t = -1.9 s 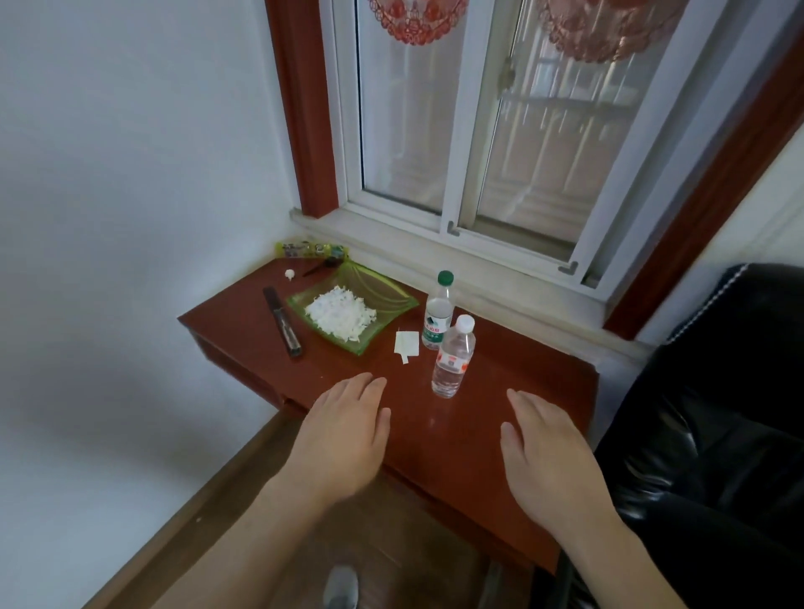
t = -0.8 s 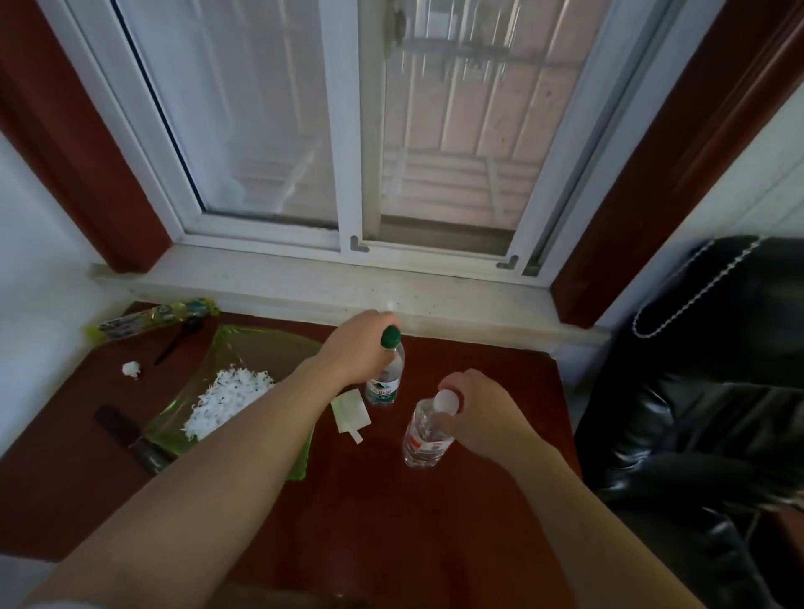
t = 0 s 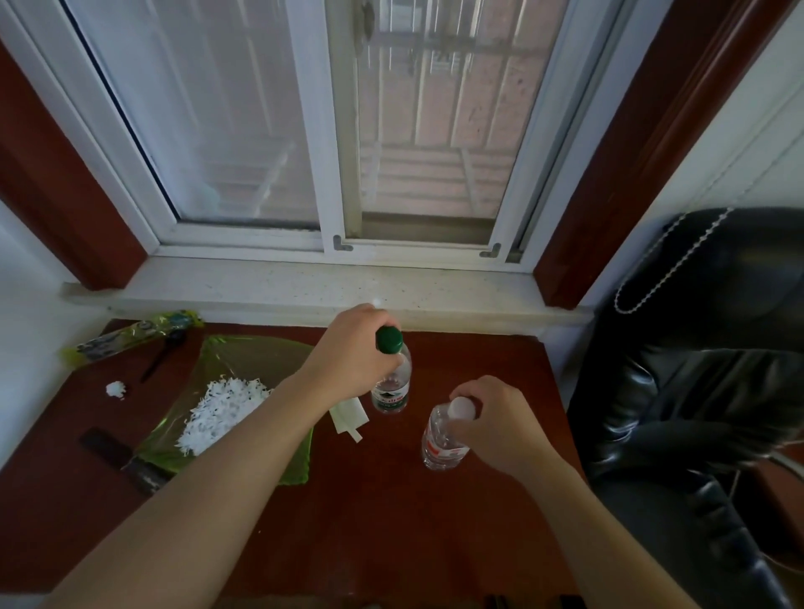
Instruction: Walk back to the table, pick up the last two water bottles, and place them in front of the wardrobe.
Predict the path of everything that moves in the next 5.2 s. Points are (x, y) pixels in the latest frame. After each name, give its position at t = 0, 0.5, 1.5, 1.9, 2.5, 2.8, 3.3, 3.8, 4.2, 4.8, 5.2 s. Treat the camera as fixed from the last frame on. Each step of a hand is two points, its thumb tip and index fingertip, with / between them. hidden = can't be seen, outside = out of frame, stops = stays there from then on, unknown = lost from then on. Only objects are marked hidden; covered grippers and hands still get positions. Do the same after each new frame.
green-capped water bottle: (391, 377) (451, 449) outside hidden hidden hidden hidden hidden hidden hidden hidden
white-capped water bottle with red label: (446, 436) (560, 499) hidden hidden hidden hidden hidden hidden hidden hidden hidden
left hand: (402, 355)/(401, 333) (480, 423)/(476, 390) outside unknown
right hand: (449, 422)/(449, 401) (566, 471)/(574, 444) unknown

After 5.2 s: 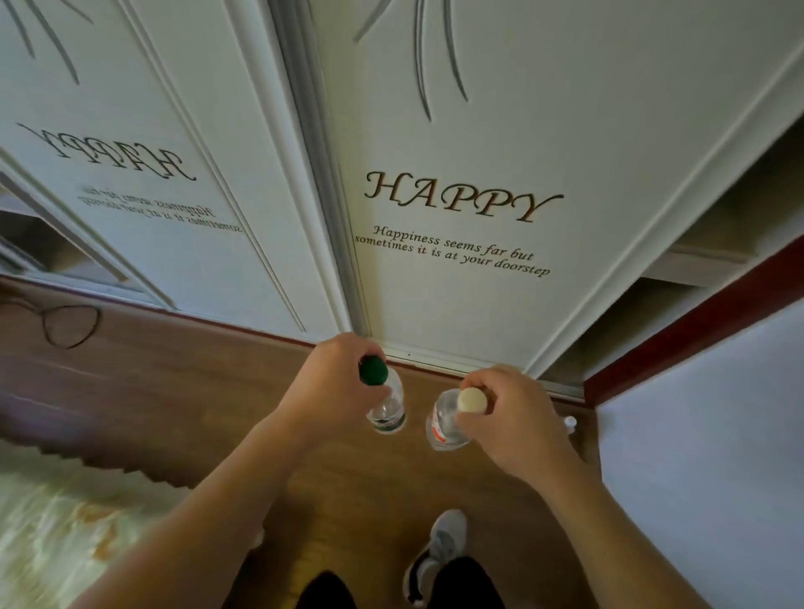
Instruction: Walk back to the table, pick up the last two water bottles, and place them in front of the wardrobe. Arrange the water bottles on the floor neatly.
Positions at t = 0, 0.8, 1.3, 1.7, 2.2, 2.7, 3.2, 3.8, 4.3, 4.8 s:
green-capped water bottle: (386, 399) (403, 375) (413, 390) (417, 390) (417, 392) (418, 397) (418, 397) (418, 397) hidden hidden
white-capped water bottle with red label: (451, 419) (430, 381) (428, 395) (432, 395) (434, 396) (443, 394) stops
left hand: (387, 386)/(387, 365) (400, 370)/(404, 365) (410, 388)/(414, 382) (417, 387)/(419, 383) (417, 389)/(420, 382) (429, 357)/(429, 344) (490, 368)/(491, 352) (553, 399)/(554, 385) (559, 407)/(558, 397) (545, 421)/(551, 405)
right hand: (452, 409)/(458, 387) (434, 380)/(437, 371) (435, 394)/(434, 387) (436, 394)/(438, 386) (438, 394)/(443, 382) (447, 358)/(453, 348) (510, 374)/(516, 370) (578, 406)/(582, 396) (571, 412)/(575, 405) (558, 422)/(564, 406)

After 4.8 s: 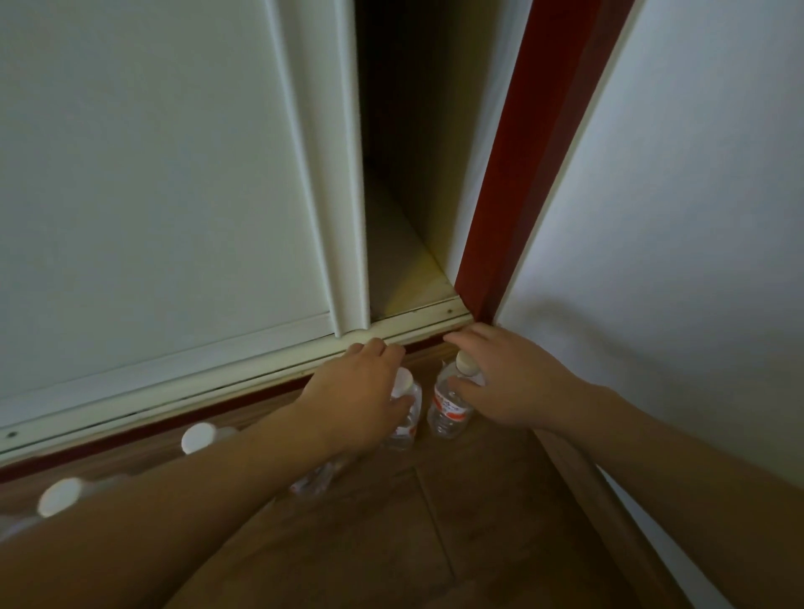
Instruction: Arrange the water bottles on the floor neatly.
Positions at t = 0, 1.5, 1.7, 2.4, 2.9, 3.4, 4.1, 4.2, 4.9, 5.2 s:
white-capped water bottle with red label: (403, 412) (399, 421) (400, 420) (400, 418) (399, 423) (400, 422) (410, 423) (412, 424) (429, 419) (428, 419)
white-capped water bottle with red label: (452, 398) (450, 410) (449, 407) (449, 408) (448, 408) (445, 411) (451, 408) (451, 408) (470, 407) (469, 405)
left hand: (416, 391)/(410, 344) (396, 402)/(414, 382) (399, 404)/(417, 379) (419, 395)/(404, 378) (396, 407)/(411, 392) (418, 398)/(403, 382) (428, 403)/(419, 388) (430, 403)/(423, 387) (451, 401)/(441, 382) (450, 399)/(440, 381)
right hand: (443, 373)/(438, 328) (459, 392)/(432, 377) (450, 391)/(427, 359) (450, 389)/(432, 360) (448, 390)/(428, 363) (448, 392)/(426, 368) (455, 387)/(434, 368) (457, 387)/(436, 369) (478, 382)/(454, 368) (478, 382)/(451, 365)

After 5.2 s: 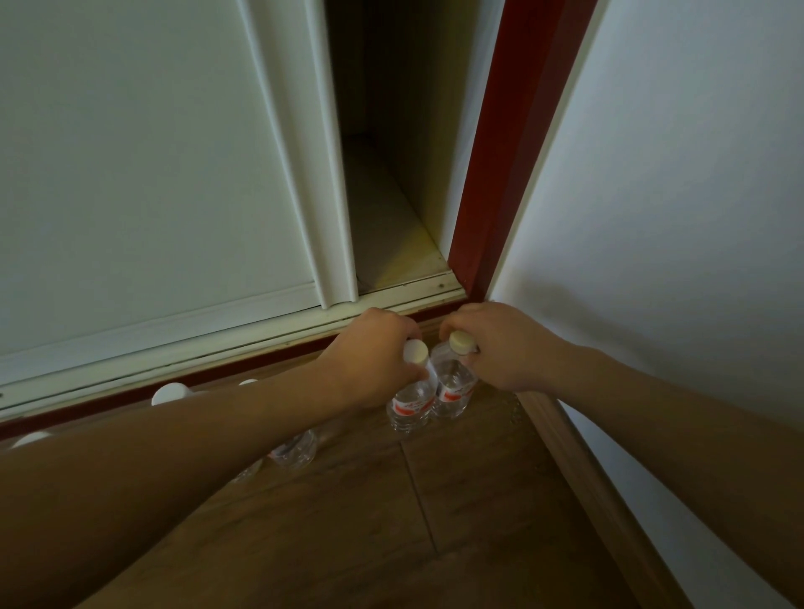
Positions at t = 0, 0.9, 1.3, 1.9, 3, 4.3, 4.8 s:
white-capped water bottle with red label: (173, 396) (173, 396) (173, 396) (173, 396) (173, 396) (173, 396) (173, 448)
white-capped water bottle with red label: (291, 443) (291, 443) (291, 443) (291, 443) (291, 443) (291, 443) (281, 423)
white-capped water bottle with red label: (412, 390) (412, 388) (413, 389) (415, 389) (414, 389) (397, 409) (397, 409)
white-capped water bottle with red label: (454, 377) (455, 375) (457, 375) (458, 375) (459, 376) (367, 411) (367, 411)
left hand: (431, 367)/(422, 349) (432, 368)/(423, 345) (432, 368)/(424, 347) (433, 369)/(425, 345) (433, 369)/(425, 335) (235, 379)/(223, 320) (181, 416)/(183, 390)
right hand: (461, 351)/(434, 334) (462, 354)/(438, 334) (462, 354)/(438, 328) (463, 352)/(441, 328) (459, 349)/(439, 320) (264, 379)/(233, 330) (240, 411)/(217, 378)

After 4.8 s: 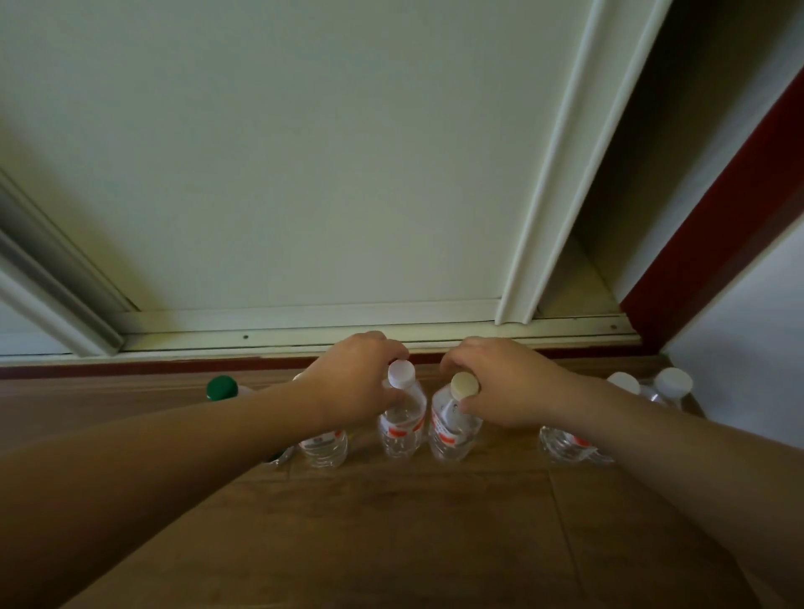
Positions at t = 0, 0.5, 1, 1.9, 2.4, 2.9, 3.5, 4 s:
white-capped water bottle with red label: (401, 413) (404, 413) (427, 409) (469, 421) (472, 418) (474, 420) (476, 413) (478, 413)
white-capped water bottle with red label: (455, 418) (453, 419) (475, 414) (508, 422) (510, 421) (511, 420) (518, 418) (518, 419)
left hand: (410, 389)/(410, 368) (414, 387)/(418, 370) (434, 383)/(441, 363) (485, 398)/(479, 376) (480, 388)/(485, 373) (493, 396)/(491, 375) (495, 396)/(499, 374) (481, 387)/(493, 370)
right hand: (457, 398)/(435, 365) (452, 401)/(445, 380) (486, 397)/(466, 374) (538, 405)/(504, 388) (529, 405)/(506, 377) (523, 404)/(508, 380) (532, 400)/(515, 378) (536, 399)/(516, 377)

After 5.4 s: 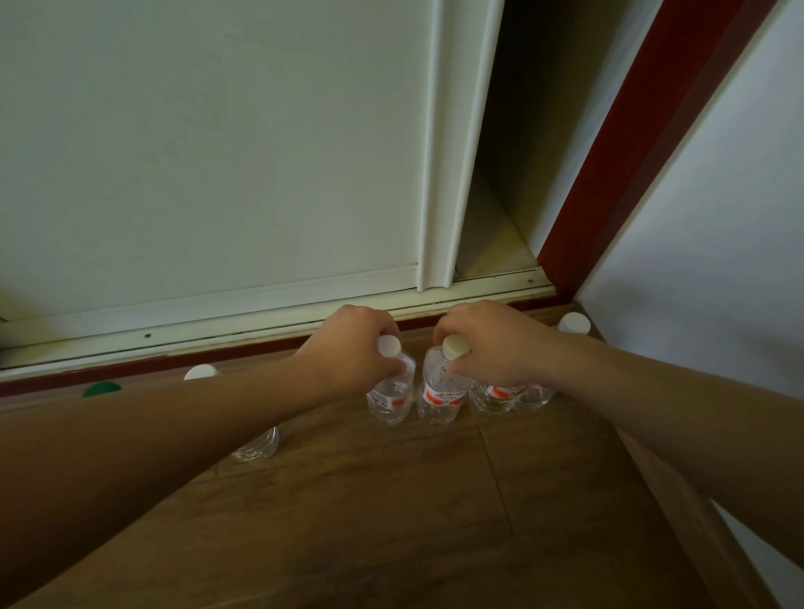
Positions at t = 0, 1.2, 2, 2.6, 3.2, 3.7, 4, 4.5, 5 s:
white-capped water bottle with red label: (391, 383) (422, 394) (422, 397) (421, 394) (420, 395) (418, 392) (418, 392) (415, 393) (386, 414)
white-capped water bottle with red label: (443, 382) (468, 386) (467, 386) (466, 385) (467, 384) (466, 384) (465, 385) (465, 385) (434, 407)
left hand: (409, 362)/(402, 341) (428, 372)/(439, 354) (433, 375)/(438, 354) (429, 374)/(437, 352) (428, 377)/(437, 354) (425, 377)/(433, 351) (429, 376)/(432, 349) (433, 378)/(430, 316) (264, 378)/(260, 310)
right hand: (447, 363)/(430, 341) (471, 366)/(451, 347) (470, 365)/(449, 348) (472, 366)/(451, 349) (471, 366)/(447, 344) (468, 366)/(447, 347) (467, 368)/(444, 344) (454, 364)/(434, 330) (299, 384)/(275, 336)

